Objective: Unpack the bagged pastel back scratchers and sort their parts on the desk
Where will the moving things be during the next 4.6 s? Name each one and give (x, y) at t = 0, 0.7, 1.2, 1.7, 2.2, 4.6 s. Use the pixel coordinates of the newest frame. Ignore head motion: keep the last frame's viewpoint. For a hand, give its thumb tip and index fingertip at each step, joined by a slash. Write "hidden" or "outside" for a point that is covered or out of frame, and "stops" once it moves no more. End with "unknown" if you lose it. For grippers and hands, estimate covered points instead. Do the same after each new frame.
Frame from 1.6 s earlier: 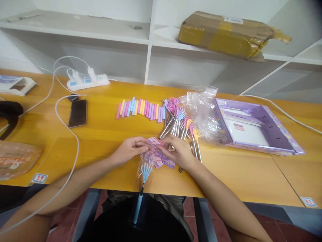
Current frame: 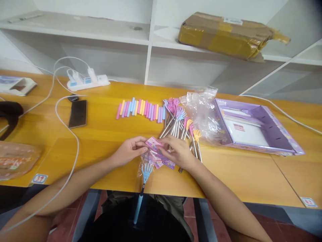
pink label card: (153, 144) (153, 145) (153, 147) (153, 152) (154, 152) hidden
left hand: (149, 149)/(151, 145) (149, 150)/(151, 140) (150, 153)/(151, 144) (151, 157)/(155, 148) (149, 154)/(145, 145) (144, 140)/(147, 139)
right hand: (159, 147)/(157, 143) (160, 149)/(153, 143) (161, 147)/(153, 142) (161, 144)/(154, 143) (162, 144)/(158, 141) (230, 124)/(229, 126)

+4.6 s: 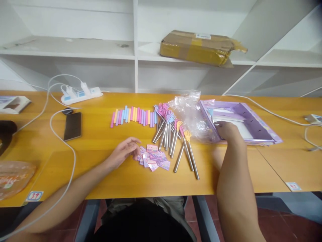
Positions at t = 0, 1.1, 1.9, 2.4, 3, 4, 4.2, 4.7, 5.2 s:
pink handle sleeve: (113, 120) (112, 120) (119, 126) (137, 139) (138, 140) (137, 141) (137, 141) (137, 142) (139, 146)
pink telescopic back scratcher: (187, 150) (187, 150) (188, 150) (190, 142) (166, 128) (165, 130) (165, 131) (162, 134) (156, 139)
left hand: (137, 145)/(140, 144) (113, 126)/(112, 125) (119, 130)/(117, 135) (134, 143)/(134, 146) (134, 144)/(138, 140) (134, 144)/(140, 140) (134, 145)/(141, 140) (135, 146)/(141, 142) (138, 149)/(143, 145)
right hand: (216, 123)/(215, 125) (183, 127)/(188, 132) (181, 132)/(187, 137) (186, 124)/(194, 132) (185, 116)/(177, 124) (184, 121)/(175, 126) (183, 122)/(174, 127) (176, 128)/(164, 133) (165, 135)/(154, 141)

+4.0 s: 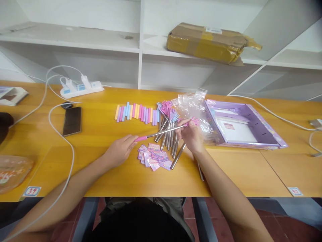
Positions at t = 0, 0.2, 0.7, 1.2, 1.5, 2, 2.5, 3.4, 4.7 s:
pink handle sleeve: (140, 139) (140, 140) (140, 141) (141, 145) (142, 146) (139, 144) (137, 155) (89, 169) (140, 184)
pink telescopic back scratcher: (170, 130) (170, 130) (167, 133) (160, 138) (160, 139) (157, 138) (160, 147) (177, 172) (158, 176)
left hand: (136, 142)/(142, 138) (136, 143)/(143, 138) (137, 144)/(143, 140) (140, 147)/(145, 144) (140, 148)/(145, 144) (141, 145)/(144, 147) (141, 152)/(138, 156) (91, 166)/(100, 161) (138, 175)/(142, 171)
right hand: (190, 121)/(179, 125) (189, 122)/(178, 127) (182, 128)/(168, 132) (169, 134)/(157, 140) (166, 136)/(155, 142) (162, 137)/(152, 140) (168, 143)/(165, 142) (257, 177)/(247, 167) (188, 175)/(178, 167)

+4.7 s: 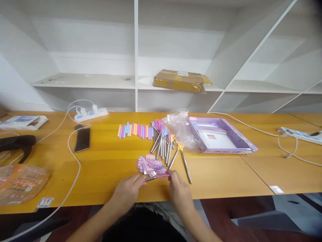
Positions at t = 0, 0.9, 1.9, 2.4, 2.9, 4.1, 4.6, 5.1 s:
pink handle sleeve: (140, 182) (138, 176) (102, 177) (104, 179) (136, 178) (137, 179) (93, 179) (103, 183)
pink telescopic back scratcher: (155, 177) (153, 175) (169, 177) (169, 177) (162, 172) (154, 177) (172, 178) (176, 179)
left hand: (139, 180)/(143, 178) (139, 176)/(141, 177) (102, 178)/(103, 179) (101, 179)/(104, 181) (133, 180)/(132, 181) (141, 179)/(135, 181) (97, 181)/(89, 184) (110, 184)/(105, 186)
right hand: (180, 178)/(171, 170) (166, 175)/(162, 176) (236, 175)/(232, 179) (233, 171)/(229, 174) (171, 176)/(171, 172) (167, 173)/(164, 181) (259, 177)/(248, 180) unknown

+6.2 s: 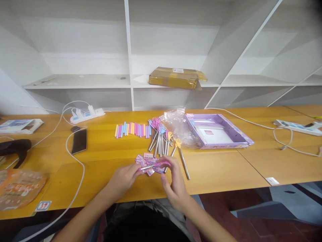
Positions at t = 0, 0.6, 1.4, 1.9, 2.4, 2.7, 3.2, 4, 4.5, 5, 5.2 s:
pink handle sleeve: (137, 171) (136, 151) (138, 153) (138, 156) (142, 161) (155, 151) hidden hidden hidden hidden (152, 151)
pink telescopic back scratcher: (153, 166) (145, 141) (147, 143) (144, 142) (151, 148) (161, 138) (152, 153) (151, 155) (152, 153) (147, 153) (138, 145)
clear plastic sleeve bag: hidden (176, 122) (179, 128) (150, 125) (140, 141) (129, 138) (113, 137) (117, 135) (118, 138) (119, 136) (106, 131)
left hand: (143, 172)/(143, 172) (137, 151)/(137, 149) (139, 154)/(141, 153) (146, 157)/(147, 155) (152, 168)/(150, 172) (145, 158)/(144, 161) (127, 140)/(128, 144) (136, 147)/(136, 149) (138, 148)/(137, 149) (139, 151)/(140, 152) (127, 142)/(129, 144)
right hand: (162, 176)/(162, 160) (176, 133)/(184, 128) (187, 131)/(189, 129) (159, 145)/(157, 146) (148, 155)/(147, 154) (159, 140)/(157, 146) (155, 152)/(155, 160) (152, 156)/(147, 154) (153, 153)/(149, 151) (151, 155)/(148, 154) (153, 153)/(156, 159)

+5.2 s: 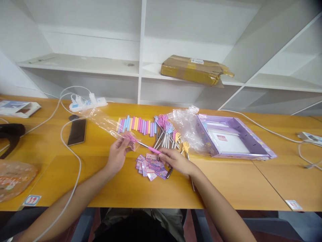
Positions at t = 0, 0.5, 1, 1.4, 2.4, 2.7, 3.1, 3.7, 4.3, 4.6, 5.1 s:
pink handle sleeve: (156, 152) (153, 156) (155, 153) (157, 154) (143, 154) (144, 156) (146, 159) (146, 160) (148, 161) (150, 176) (147, 203)
pink telescopic back scratcher: (141, 144) (137, 149) (134, 145) (134, 146) (127, 143) (127, 142) (129, 144) (130, 146) (133, 144) (149, 150) (151, 179)
clear plastic sleeve bag: (106, 124) (114, 137) (114, 139) (119, 141) (127, 143) (127, 142) (128, 143) (129, 144) (132, 143) (149, 153) (150, 183)
left hand: (129, 139)/(131, 141) (144, 152)/(143, 156) (130, 138)/(133, 142) (133, 141)/(137, 146) (139, 146)/(142, 151) (142, 148)/(144, 154) (152, 166)/(152, 164) (154, 171)/(153, 162) (154, 170)/(156, 162) (153, 186)/(155, 185) (147, 157)/(147, 148)
right hand: (158, 155)/(161, 161) (155, 159)/(160, 165) (161, 156)/(158, 158) (165, 159)/(159, 162) (157, 163)/(153, 149) (158, 163)/(156, 164) (153, 165)/(154, 165) (153, 162)/(158, 167) (154, 163)/(160, 170) (158, 157)/(155, 158) (150, 175)/(150, 174)

